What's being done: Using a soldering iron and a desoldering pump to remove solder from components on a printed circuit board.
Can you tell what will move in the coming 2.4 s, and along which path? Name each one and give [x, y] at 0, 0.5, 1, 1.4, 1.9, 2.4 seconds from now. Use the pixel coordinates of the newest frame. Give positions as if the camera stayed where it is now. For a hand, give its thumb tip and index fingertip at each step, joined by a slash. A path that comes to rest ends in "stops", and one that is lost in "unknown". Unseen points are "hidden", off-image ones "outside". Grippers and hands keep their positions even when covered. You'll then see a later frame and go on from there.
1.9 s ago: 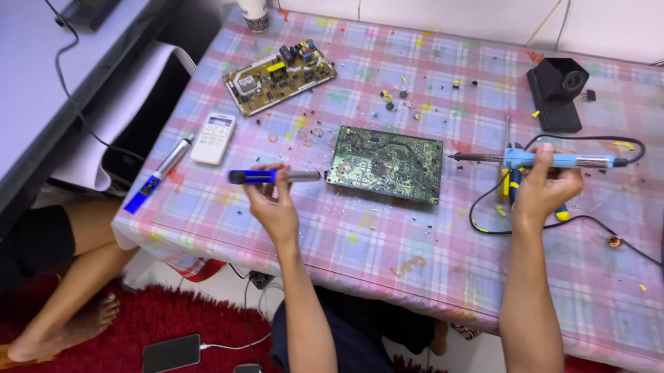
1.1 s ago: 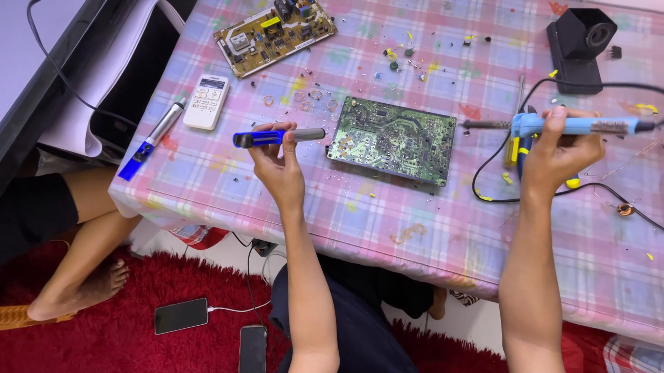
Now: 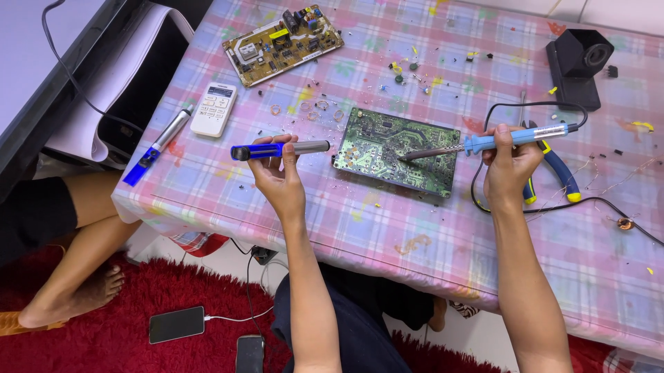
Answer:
light blue soldering iron: [496, 140] [502, 140] [500, 143] [499, 142] [494, 143] [443, 108]
blue and silver desoldering pump: [281, 149] [279, 149] [278, 151] [279, 150] [275, 150] [311, 162]
left hand: [288, 146]/[271, 139] [287, 146]/[270, 139] [285, 146]/[269, 140] [288, 146]/[271, 139] [284, 146]/[268, 140] [315, 145]/[290, 144]
right hand: [502, 125]/[492, 137] [509, 124]/[500, 139] [507, 127]/[499, 139] [506, 126]/[495, 139] [500, 127]/[491, 138] [424, 119]/[428, 108]

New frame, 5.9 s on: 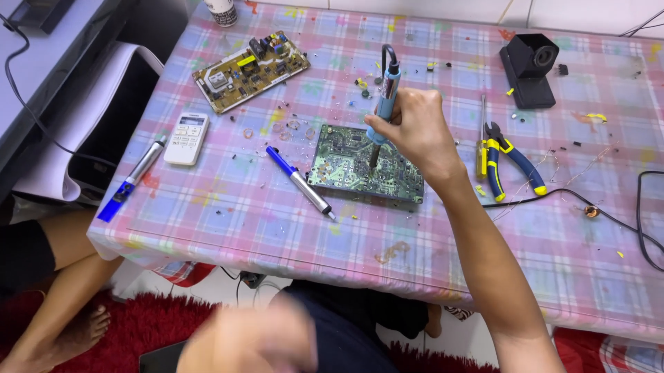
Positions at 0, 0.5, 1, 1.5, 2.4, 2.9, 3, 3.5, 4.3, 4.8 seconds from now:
light blue soldering iron: [384, 112] [381, 113] [399, 122] [461, 138] [464, 138] [437, 145] [433, 148] [429, 152] [357, 114] [354, 115]
blue and silver desoldering pump: [301, 183] [295, 179] [274, 172] [287, 196] [278, 176] [283, 174] [285, 174] [283, 174] [275, 181] [276, 181]
left hand: [285, 352]/[298, 340] [283, 159]/[262, 151] [263, 163]/[270, 151] [284, 201]/[304, 204] [292, 170]/[276, 156] [297, 172]/[277, 167] [298, 171]/[278, 166] [300, 171]/[280, 166] [291, 178]/[273, 172] [291, 180]/[275, 171]
right hand: [365, 118]/[384, 125] [370, 123]/[386, 124] [382, 128]/[389, 123] [462, 123]/[458, 132] [462, 126]/[463, 132] [435, 137]/[438, 135] [432, 142]/[434, 140] [428, 144]/[428, 145] [346, 130]/[350, 119] [347, 127]/[350, 126]

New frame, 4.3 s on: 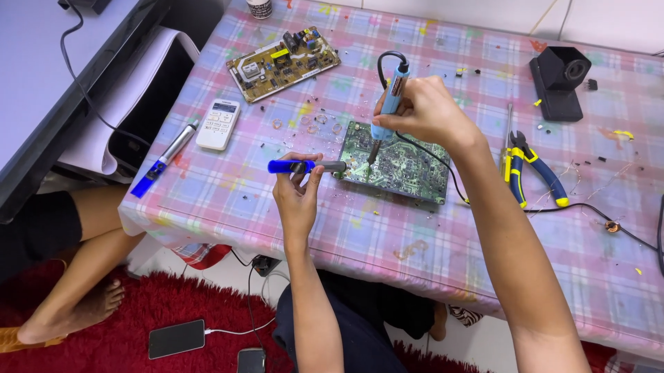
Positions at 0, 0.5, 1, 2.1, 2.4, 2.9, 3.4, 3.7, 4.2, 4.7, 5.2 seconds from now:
light blue soldering iron: [389, 109] [387, 110] [394, 107] [488, 139] [467, 145] [451, 149] [450, 150] [424, 139] [401, 107] [430, 125] [418, 132]
blue and silver desoldering pump: [307, 167] [308, 167] [322, 166] [364, 146] [352, 138] [289, 163] [291, 163] [295, 162] [285, 150] [306, 144] [316, 163]
left hand: [322, 165]/[304, 158] [321, 167]/[306, 158] [335, 168]/[321, 159] [382, 152]/[370, 142] [370, 139]/[359, 132] [298, 158]/[280, 155] [301, 156]/[285, 154] [303, 156]/[288, 152] [293, 144]/[281, 142] [317, 141]/[308, 136] [325, 164]/[315, 153]
right hand: [377, 124]/[381, 113] [378, 121]/[381, 120] [383, 111]/[394, 119] [488, 127]/[487, 133] [466, 131]/[464, 137] [452, 138]/[450, 142] [450, 138]/[449, 144] [406, 141]/[409, 134] [390, 107]/[392, 108] [418, 118]/[422, 121] [403, 138]/[405, 132]

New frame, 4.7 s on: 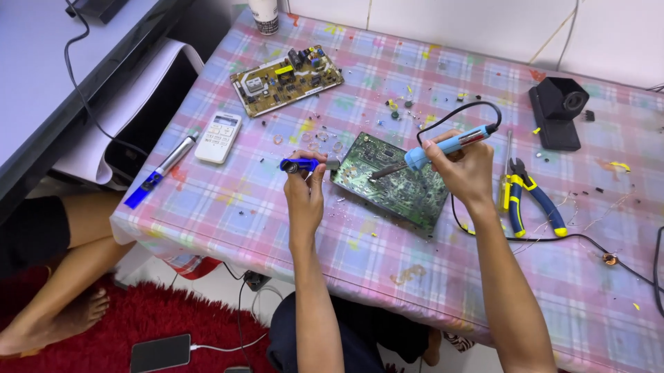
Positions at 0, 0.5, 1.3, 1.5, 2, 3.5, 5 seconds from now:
light blue soldering iron: [434, 150] [423, 158] [451, 162] [479, 167] [471, 175] [458, 181] [402, 145]
blue and silver desoldering pump: [309, 165] [318, 185] [295, 197] [295, 193] [291, 207] [307, 191] [314, 191]
left hand: [320, 162]/[311, 156] [327, 186]/[318, 174] [292, 187]/[286, 174] [284, 185]/[283, 172] [251, 215]/[293, 215] [307, 184]/[304, 177] [328, 194]/[305, 181]
right hand: [423, 143]/[426, 146] [408, 163]/[409, 157] [445, 152]/[449, 154] [480, 155]/[476, 160] [476, 163]/[472, 166] [457, 167]/[455, 175] [389, 153]/[395, 148]

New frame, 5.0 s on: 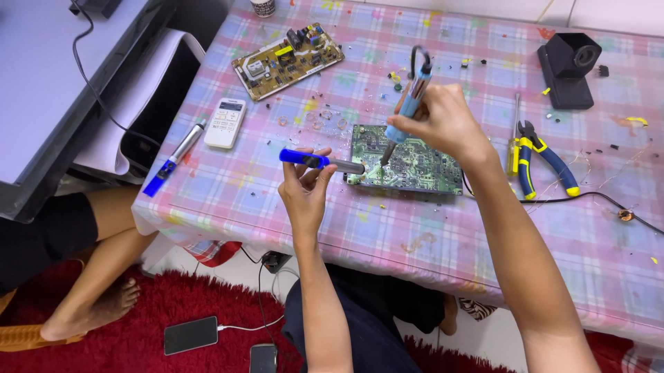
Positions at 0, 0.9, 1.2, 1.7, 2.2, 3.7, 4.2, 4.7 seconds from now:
light blue soldering iron: [406, 114] [409, 118] [445, 121] [462, 142] [485, 138] [463, 146] [420, 110] [396, 109]
blue and silver desoldering pump: [322, 163] [330, 161] [335, 160] [342, 157] [352, 157] [313, 150] [303, 151] [296, 157]
left hand: [335, 165]/[312, 154] [345, 165]/[324, 153] [350, 164]/[330, 153] [355, 163]/[335, 150] [370, 163]/[352, 150] [326, 147]/[303, 139] [314, 149]/[292, 140] [303, 153]/[285, 145]
right hand: [394, 123]/[399, 118] [395, 123]/[402, 121] [437, 118]/[441, 119] [458, 131]/[461, 136] [486, 123]/[487, 132] [465, 133]/[468, 141] [406, 118]/[408, 112] [381, 119]/[393, 118]

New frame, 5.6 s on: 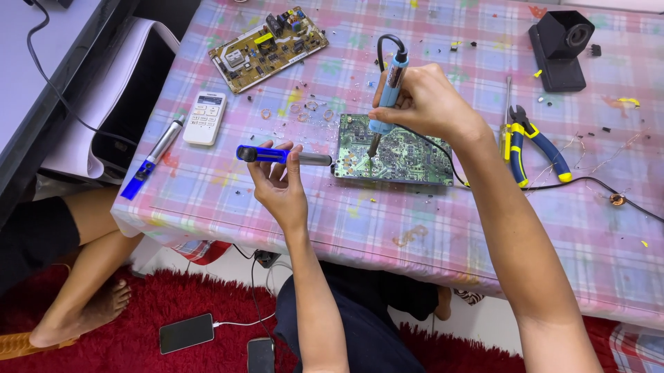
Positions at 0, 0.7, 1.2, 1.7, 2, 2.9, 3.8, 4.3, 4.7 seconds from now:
light blue soldering iron: [387, 102] [388, 103] [391, 102] [419, 98] [451, 119] [494, 119] stops
blue and silver desoldering pump: [285, 156] [290, 155] [290, 155] [311, 164] [327, 160] [290, 157] [301, 153] [315, 155] [312, 158]
left hand: [291, 153]/[271, 145] [299, 151]/[279, 144] [299, 151]/[278, 144] [323, 165]/[302, 146] [343, 163]/[327, 147] [302, 155]/[278, 144] [312, 154]/[291, 140] [329, 153]/[307, 145] [326, 154]/[303, 150]
right hand: [373, 117]/[382, 111] [374, 117]/[382, 112] [377, 114]/[385, 112] [401, 99]/[411, 97] [447, 109]/[450, 112] [501, 103]/[498, 111] [501, 106]/[500, 117] stops

